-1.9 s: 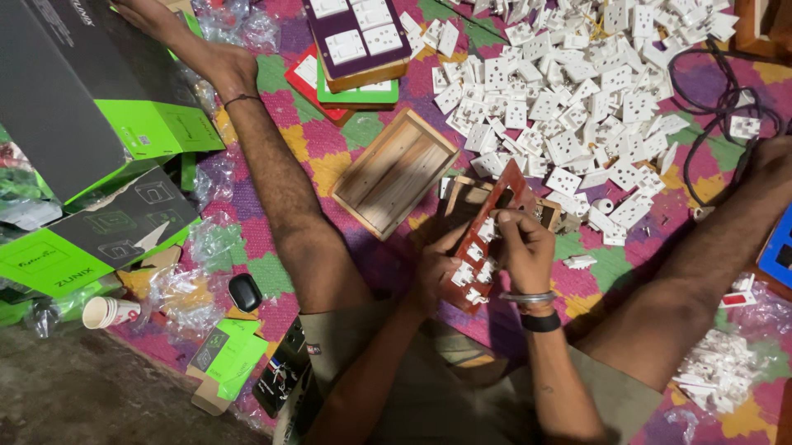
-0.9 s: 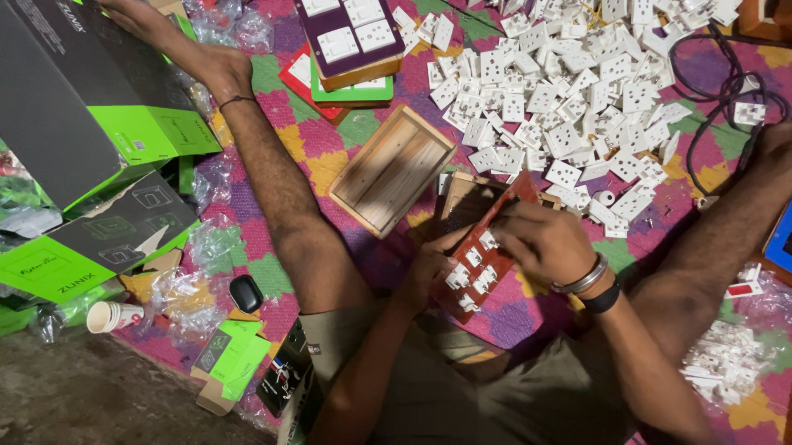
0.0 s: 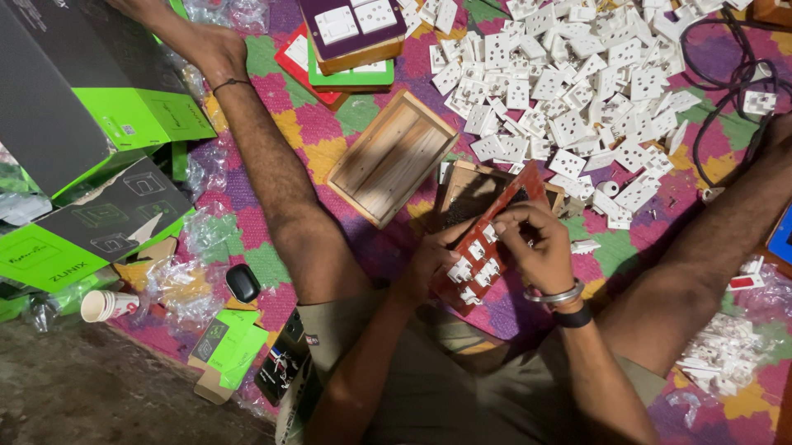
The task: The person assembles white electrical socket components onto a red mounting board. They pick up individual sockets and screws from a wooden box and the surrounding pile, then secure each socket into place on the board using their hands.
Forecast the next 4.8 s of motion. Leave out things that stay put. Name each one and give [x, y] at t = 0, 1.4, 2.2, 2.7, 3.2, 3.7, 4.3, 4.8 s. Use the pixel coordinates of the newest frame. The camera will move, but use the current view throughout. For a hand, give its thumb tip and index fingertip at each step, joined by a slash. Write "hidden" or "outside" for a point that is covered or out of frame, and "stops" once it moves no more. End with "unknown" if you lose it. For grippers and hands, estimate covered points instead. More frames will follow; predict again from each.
red mounting board with sockets: [490, 240] [493, 245] [410, 187] [427, 189] [453, 198] [477, 230] [479, 230] [484, 237]
left hand: [454, 252]/[484, 220] [461, 262]/[486, 224] [358, 226]/[376, 188] [375, 220]/[391, 187] [408, 228]/[413, 226] [435, 248]/[469, 215] [441, 248]/[470, 215] [453, 254]/[479, 220]
right hand: [499, 226]/[501, 220] [496, 228]/[500, 227] [473, 237]/[469, 222] [442, 228]/[454, 223] [500, 207]/[499, 204] [486, 216]/[484, 209] [486, 218]/[486, 211] [494, 213]/[495, 213]

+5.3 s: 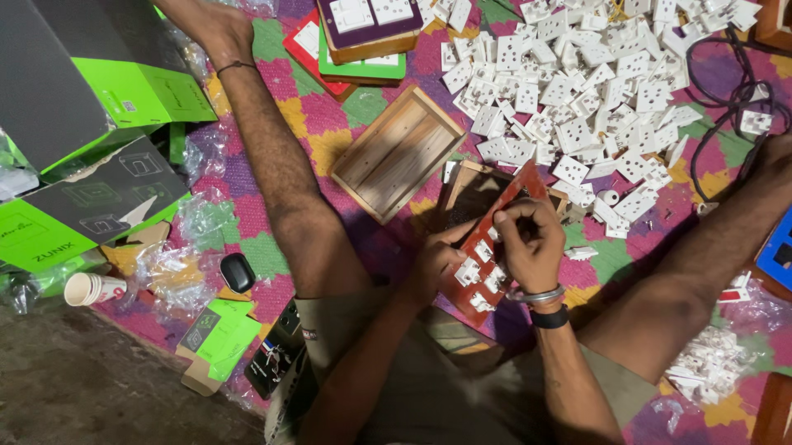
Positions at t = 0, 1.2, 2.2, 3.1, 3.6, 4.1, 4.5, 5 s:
red mounting board with sockets: [494, 245] [498, 247] [502, 250] [505, 246] [504, 251] stops
left hand: [456, 256]/[487, 226] [462, 264]/[488, 227] [472, 273]/[493, 232] [472, 273]/[494, 230] [474, 275]/[498, 235] [474, 277]/[499, 235] [475, 278]/[499, 236] [478, 282]/[501, 239]
right hand: [502, 217]/[509, 219] [504, 236]/[511, 229] [506, 240]/[509, 232] [536, 247]/[536, 240] [521, 244]/[518, 237] [520, 244]/[518, 239] [515, 249]/[518, 239] [524, 235]/[529, 236]

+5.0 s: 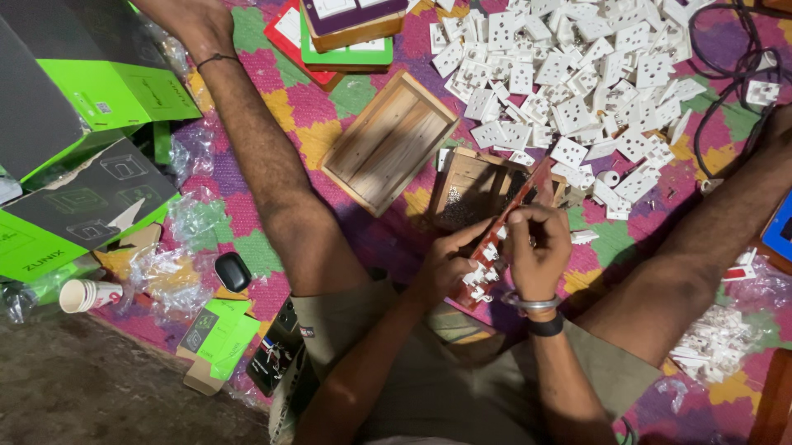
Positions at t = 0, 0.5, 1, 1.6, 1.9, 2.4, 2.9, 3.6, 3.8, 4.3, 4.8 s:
red mounting board with sockets: [499, 236] [499, 237] [500, 239] [495, 231] [485, 232] [476, 279] [478, 318] [527, 356] [524, 360] [524, 356] [525, 348]
left hand: [471, 266]/[494, 220] [472, 268]/[498, 229] [472, 268]/[496, 226] [462, 260]/[481, 217] [445, 254]/[469, 214] [445, 281]/[474, 249] [445, 320]/[483, 295] [470, 370]/[499, 350] [468, 373]/[496, 353] [467, 366]/[490, 353] [465, 363]/[488, 345]
right hand: [517, 215]/[522, 215] [513, 221]/[528, 219] [517, 225]/[524, 224] [495, 224]/[501, 214] [520, 223]/[523, 210] [492, 258]/[512, 222] [500, 298]/[534, 275] [517, 349]/[502, 348] [525, 360]/[520, 363] [495, 273]/[482, 261] [509, 244]/[507, 231]

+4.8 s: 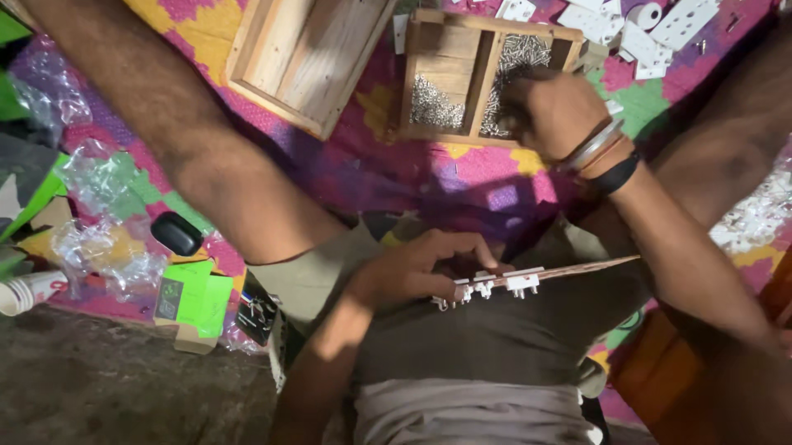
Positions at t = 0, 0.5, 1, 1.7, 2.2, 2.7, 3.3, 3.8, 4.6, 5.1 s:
red mounting board with sockets: [530, 277] [532, 278] [537, 283] [532, 282] [518, 279] [515, 275] [506, 274] [533, 175] [504, 173] [508, 177]
left hand: [455, 304]/[484, 276] [462, 303]/[494, 276] [468, 309]/[497, 280] [464, 304]/[497, 280] [461, 291]/[494, 273] [454, 282]/[501, 249] [459, 277]/[513, 251] [459, 231]/[490, 162] [436, 230]/[452, 157] [444, 232]/[468, 162]
right hand: [509, 124]/[506, 105] [508, 120]/[512, 114] [537, 267]/[519, 270] [533, 269]/[518, 272] [539, 284]/[518, 278] [532, 265]/[534, 249] [539, 249]/[559, 223] [624, 208]/[620, 172] [589, 216]/[568, 198] [541, 218]/[531, 199]

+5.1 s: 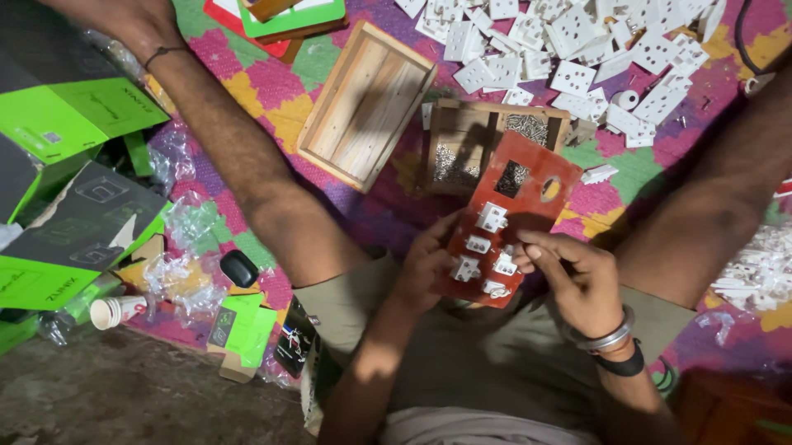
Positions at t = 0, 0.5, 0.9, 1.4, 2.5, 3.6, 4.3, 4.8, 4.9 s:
red mounting board with sockets: [506, 220] [510, 225] [511, 225] [512, 228] [519, 235] [403, 149] [453, 163] [492, 167] [493, 169]
white rectangular switch: [599, 174] [599, 174] [599, 174] [599, 174] [599, 174] hidden [646, 174] [559, 185] [549, 186]
left hand: [454, 264]/[474, 209] [465, 265]/[487, 214] [467, 265]/[487, 215] [471, 269]/[492, 220] [480, 273]/[498, 223] [312, 166]/[339, 138] [363, 163]/[396, 140] [396, 167]/[434, 152] [394, 172]/[435, 156]
right hand: [534, 252]/[525, 237] [509, 229]/[507, 218] [504, 227]/[503, 216] [501, 225]/[510, 222] [521, 224]/[537, 223] [585, 151]/[569, 164] [655, 183]/[683, 169] [575, 197]/[577, 198] [566, 195]/[568, 202]

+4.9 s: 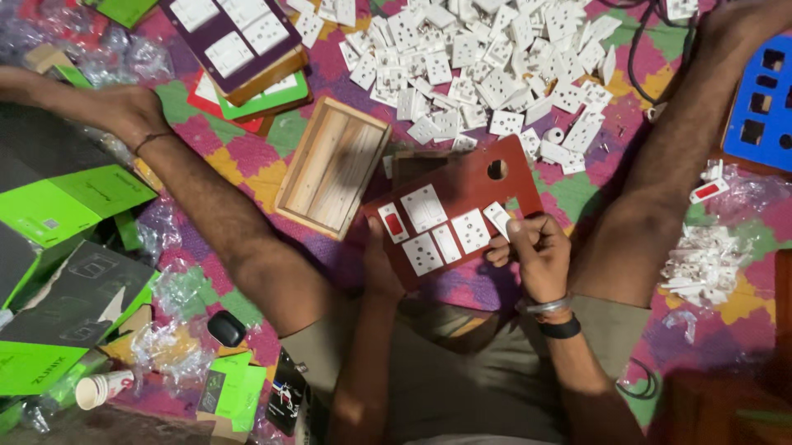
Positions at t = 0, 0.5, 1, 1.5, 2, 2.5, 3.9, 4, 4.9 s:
red mounting board with sockets: [453, 213] [441, 216] [361, 204] [342, 194] [341, 185] [340, 187] [363, 214] [369, 208] [434, 187]
white rectangular switch: [500, 221] [488, 216] [397, 192] [372, 175] [366, 159] [366, 161] [398, 200] [405, 193] [470, 186]
white rectangular switch: hidden hidden hidden hidden hidden hidden [514, 58] [529, 99] [490, 191]
left hand: [368, 224]/[402, 207] [358, 225]/[394, 207] [291, 247]/[313, 214] [277, 250]/[294, 215] [281, 243]/[296, 208] [280, 246]/[295, 212] [39, 67]/[30, 78] [43, 70]/[42, 76] [351, 214]/[381, 189]
right hand: [513, 226]/[517, 231] [498, 227]/[500, 213] [595, 159]/[603, 152] [595, 176]/[610, 175] [574, 177]/[589, 180] [574, 171]/[588, 172] [524, 67]/[528, 49] [531, 101]/[536, 83] [500, 209]/[500, 189]

